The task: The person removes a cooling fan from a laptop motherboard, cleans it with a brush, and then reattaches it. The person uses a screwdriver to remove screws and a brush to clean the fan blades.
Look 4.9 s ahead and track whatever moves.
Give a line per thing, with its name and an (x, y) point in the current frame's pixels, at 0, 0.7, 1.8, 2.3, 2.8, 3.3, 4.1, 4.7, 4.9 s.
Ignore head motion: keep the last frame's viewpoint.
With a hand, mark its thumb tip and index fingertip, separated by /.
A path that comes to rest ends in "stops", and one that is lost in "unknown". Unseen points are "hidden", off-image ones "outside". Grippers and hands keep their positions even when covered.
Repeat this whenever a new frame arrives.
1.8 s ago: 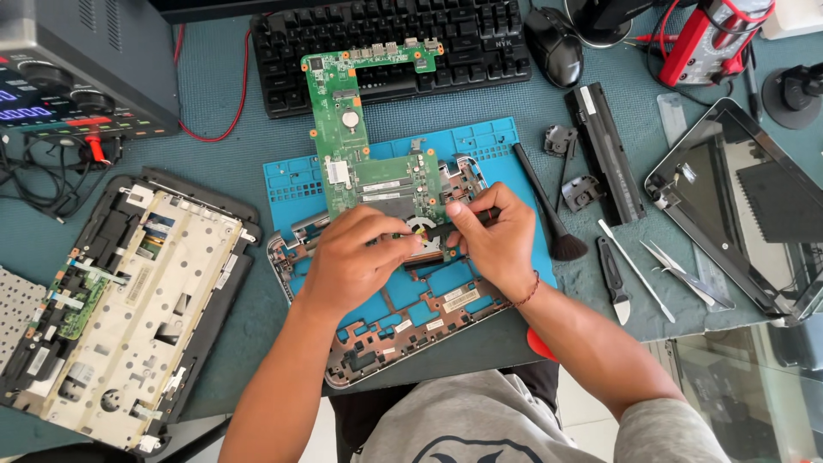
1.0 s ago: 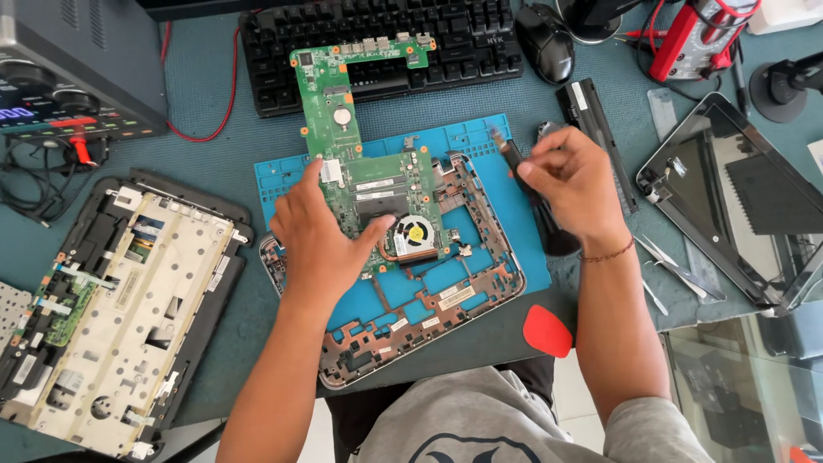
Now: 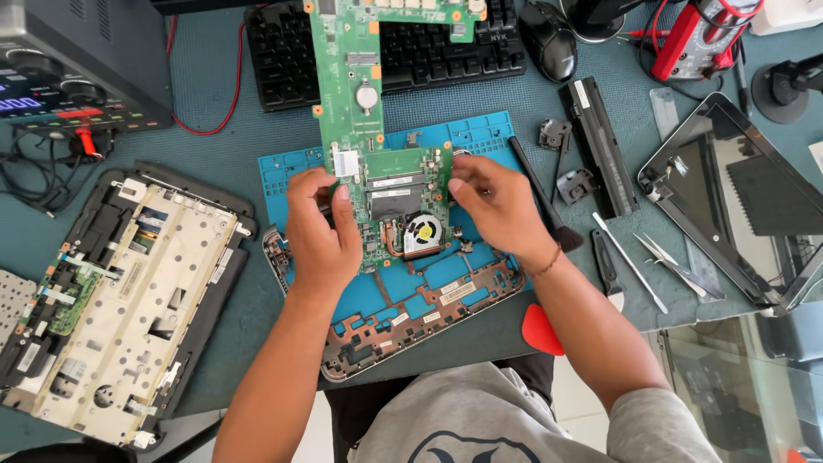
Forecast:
green laptop motherboard: (373, 167) (368, 191) (365, 220) stops
small laptop cooling fan: (423, 233) (409, 273) (419, 282) (414, 283) stops
left hand: (330, 195)/(331, 182) (322, 194)/(301, 175) (334, 220)/(316, 206) (334, 219)/(305, 205) (394, 304)/(405, 248) (393, 305)/(404, 251) (393, 292)/(392, 274) (392, 287)/(391, 277) (392, 279)/(391, 275)
right hand: (457, 182)/(453, 162) (446, 221)/(442, 223) (444, 232)/(437, 227) (441, 219)/(441, 207) (425, 298)/(414, 262) (426, 300)/(412, 264) (427, 293)/(418, 268) (420, 275)/(416, 263) (422, 267)/(418, 265)

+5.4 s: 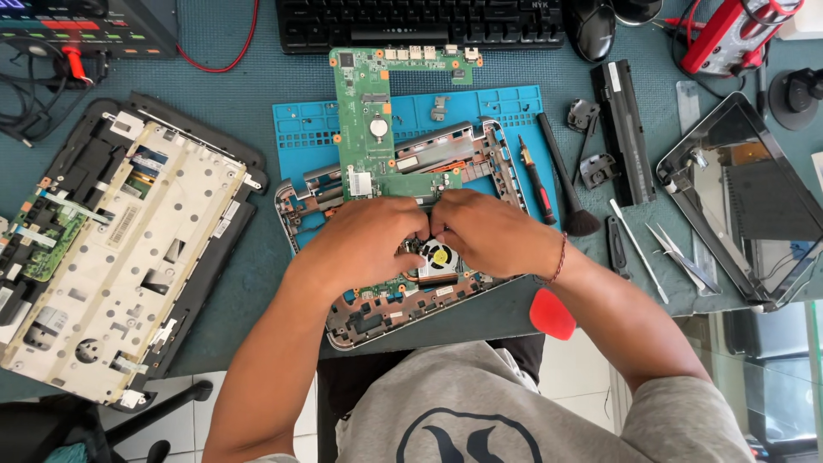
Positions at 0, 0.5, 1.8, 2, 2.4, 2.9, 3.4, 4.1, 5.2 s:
small laptop cooling fan: (437, 257) (439, 256) (441, 256) (445, 252) (451, 193) (464, 204) (473, 229) (544, 272) (606, 305)
black long-handled brush: (562, 175) (562, 175) (562, 175) (562, 175) (562, 175) (562, 175) (562, 175) (562, 175) (736, 327)
left hand: (421, 259)/(418, 239) (420, 244)/(416, 244) (421, 244)/(422, 246) (422, 245)/(423, 246) (437, 208)/(450, 159) (447, 214)/(459, 170) (464, 242)/(493, 206) (531, 282)/(557, 253) (597, 311)/(621, 288)
right hand: (442, 232)/(438, 231) (464, 254)/(457, 238) (444, 273)/(442, 235) (450, 263)/(444, 229) (464, 211)/(444, 175) (479, 200)/(457, 207) (494, 223)/(485, 221) (642, 229)/(644, 222) (703, 318)/(691, 316)

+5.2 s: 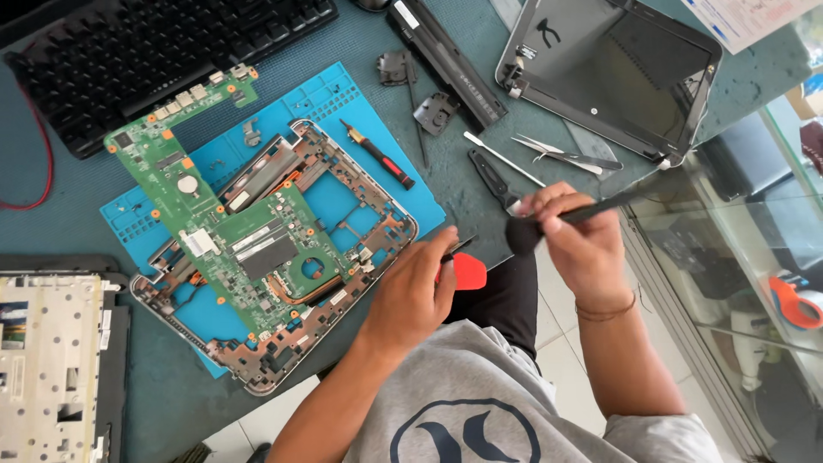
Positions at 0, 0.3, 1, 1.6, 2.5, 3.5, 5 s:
small laptop cooling fan: (455, 250) (489, 271) (413, 223) (412, 254) (421, 232) (425, 212) (424, 212)
black long-handled brush: (585, 212) (603, 228) (524, 231) (511, 266) (523, 253) (523, 221) (530, 238)
left hand: (452, 258)/(458, 228) (480, 282)/(490, 263) (409, 233)/(414, 208) (412, 264)/(420, 238) (419, 240)/(422, 212) (420, 220)/(412, 211) (421, 221)/(406, 231)
right hand: (549, 219)/(544, 220) (577, 230)/(559, 273) (474, 241)/(475, 214) (459, 264)/(461, 257) (471, 241)/(470, 227) (476, 219)/(473, 208) (484, 224)/(482, 213)

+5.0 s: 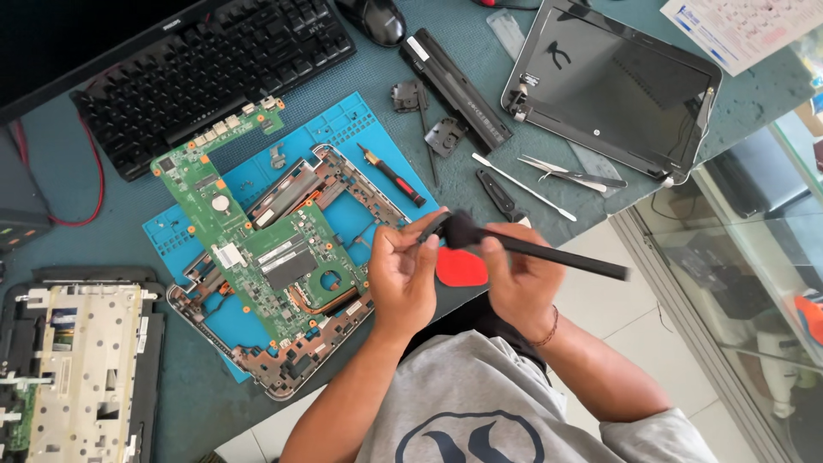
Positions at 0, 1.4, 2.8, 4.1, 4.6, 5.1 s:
small laptop cooling fan: (435, 226) (447, 234) (433, 231) (437, 226) (442, 231) (453, 233)
black long-handled brush: (535, 251) (534, 235) (505, 263) (500, 259) (516, 255) (519, 253)
left hand: (431, 235)/(418, 244) (442, 245)/(438, 261) (423, 240)/(425, 211) (419, 238)/(422, 216) (429, 240)/(430, 220) (440, 239)/(446, 222)
right hand: (491, 237)/(489, 228) (485, 230)/(483, 225) (461, 253)/(462, 246) (461, 252)/(462, 248) (473, 252)/(473, 258) (472, 255)/(475, 258)

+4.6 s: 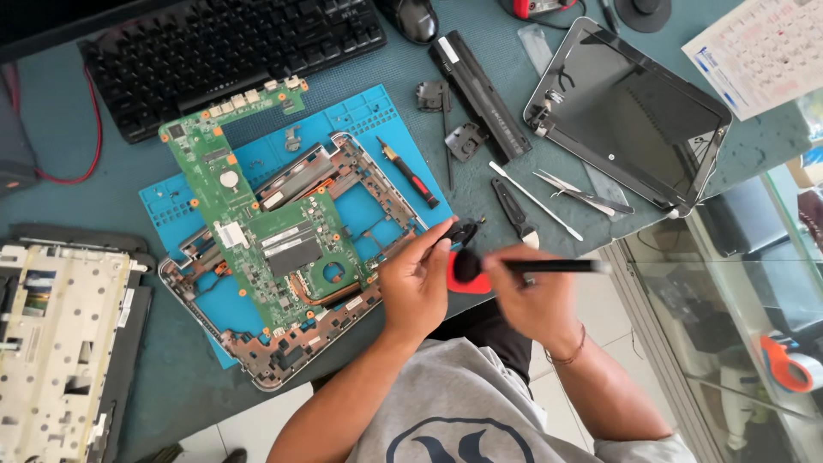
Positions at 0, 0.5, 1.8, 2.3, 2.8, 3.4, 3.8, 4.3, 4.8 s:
small laptop cooling fan: (460, 233) (473, 237) (473, 356) (435, 354) (313, 318) (271, 282) (312, 266) (455, 229) (439, 199)
black long-handled brush: (530, 266) (533, 265) (324, 242) (342, 243) (306, 257) (349, 225) (400, 221) (572, 199) (537, 192)
left hand: (446, 241)/(450, 221) (458, 241)/(467, 225) (464, 349)/(482, 336) (426, 346)/(445, 327) (301, 318)/(301, 299) (257, 289)/(243, 269) (301, 272)/(285, 255) (453, 228)/(461, 207) (437, 196)/(444, 175)
right hand: (487, 258)/(486, 264) (484, 261)/(487, 265) (300, 264)/(297, 257) (330, 267)/(343, 265) (287, 280)/(285, 284) (343, 242)/(343, 250) (381, 242)/(381, 247) (536, 199)/(525, 209) (505, 190)/(497, 196)

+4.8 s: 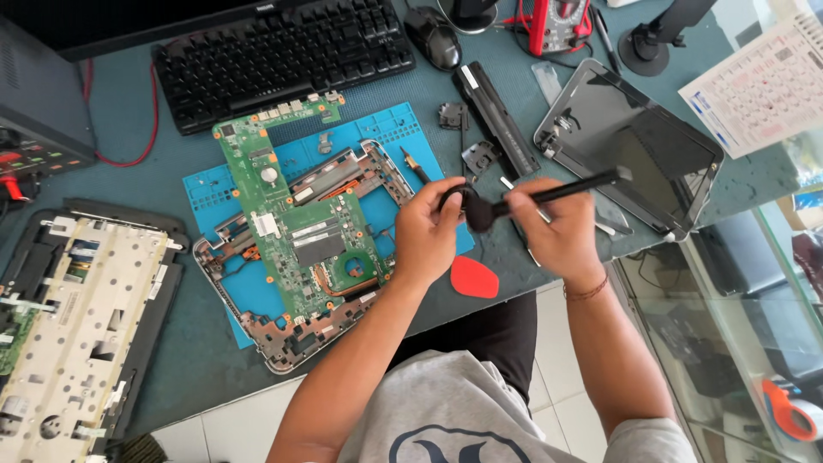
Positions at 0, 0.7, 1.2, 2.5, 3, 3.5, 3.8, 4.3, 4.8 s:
small laptop cooling fan: (457, 199) (450, 191) (449, 196) (476, 206) (473, 206) (470, 208) (456, 206) (443, 206) (446, 211)
black long-handled brush: (545, 195) (498, 191) (536, 181) (585, 218) (567, 216) (537, 213) (509, 216) (496, 212) (491, 216)
left hand: (455, 196)/(462, 179) (441, 189)/(447, 172) (447, 195)/(453, 176) (478, 202)/(479, 193) (474, 201)/(474, 193) (468, 199)/(466, 191) (437, 192)/(448, 188) (422, 194)/(438, 187) (429, 199)/(441, 190)
right hand: (517, 193)/(509, 198) (481, 195)/(481, 193) (509, 176)/(497, 176) (546, 201)/(539, 203) (529, 203)/(523, 207) (519, 218)/(526, 243) (500, 216)/(519, 232) (487, 214)/(500, 225) (480, 218)/(491, 225)

